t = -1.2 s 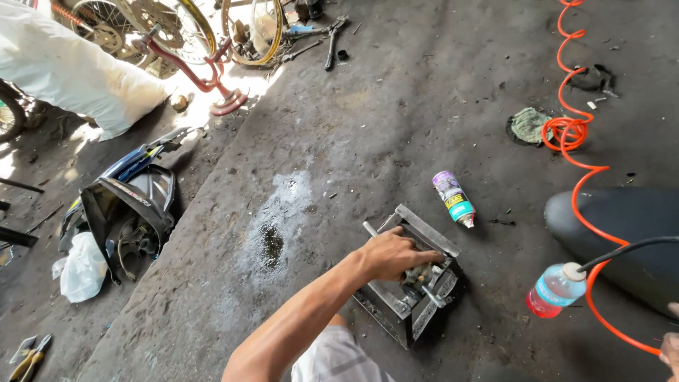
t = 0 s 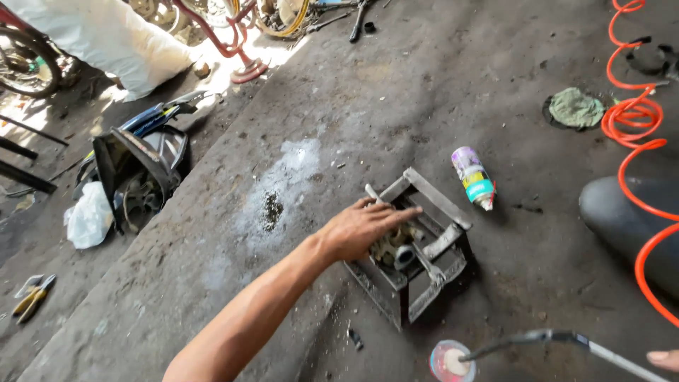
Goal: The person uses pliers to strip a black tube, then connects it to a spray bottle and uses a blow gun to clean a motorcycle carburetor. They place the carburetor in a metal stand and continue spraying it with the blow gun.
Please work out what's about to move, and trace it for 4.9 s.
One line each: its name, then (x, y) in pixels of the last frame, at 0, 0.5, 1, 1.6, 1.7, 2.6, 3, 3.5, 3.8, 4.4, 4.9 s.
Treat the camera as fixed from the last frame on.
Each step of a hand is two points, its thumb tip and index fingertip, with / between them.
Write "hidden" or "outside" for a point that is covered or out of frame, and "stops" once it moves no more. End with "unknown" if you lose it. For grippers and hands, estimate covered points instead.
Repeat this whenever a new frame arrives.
metal air blow gun: hidden hidden hidden (547, 344) (533, 357) (505, 341) (530, 327) (533, 328) (509, 343) (484, 335) (482, 330)
black rubber tube: hidden hidden hidden (390, 328) (381, 343) (358, 338) (356, 317) (356, 313) (363, 334) (355, 339) (355, 334)
orange coiled air hose: hidden hidden hidden (625, 185) (616, 184) (614, 197) (598, 185) (603, 187) (602, 183) (594, 188) (590, 200)
left hand: (367, 235)/(418, 206) (359, 253)/(407, 204) outside/(444, 345) outside outside outside outside outside/(303, 375) outside outside outside

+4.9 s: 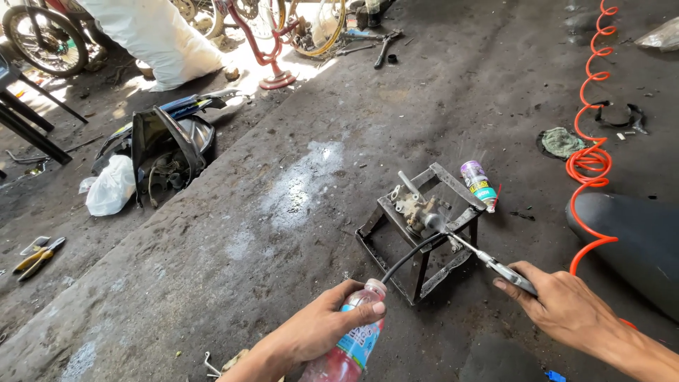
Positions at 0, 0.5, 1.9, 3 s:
metal air blow gun: (502, 270) (495, 260) (487, 250) (482, 253)
orange coiled air hose: (589, 166) (593, 169) (586, 170) (574, 168)
right hand: (501, 286)/(509, 283) (492, 275)/(515, 282) (488, 268)/(515, 267) (488, 272)/(509, 267)

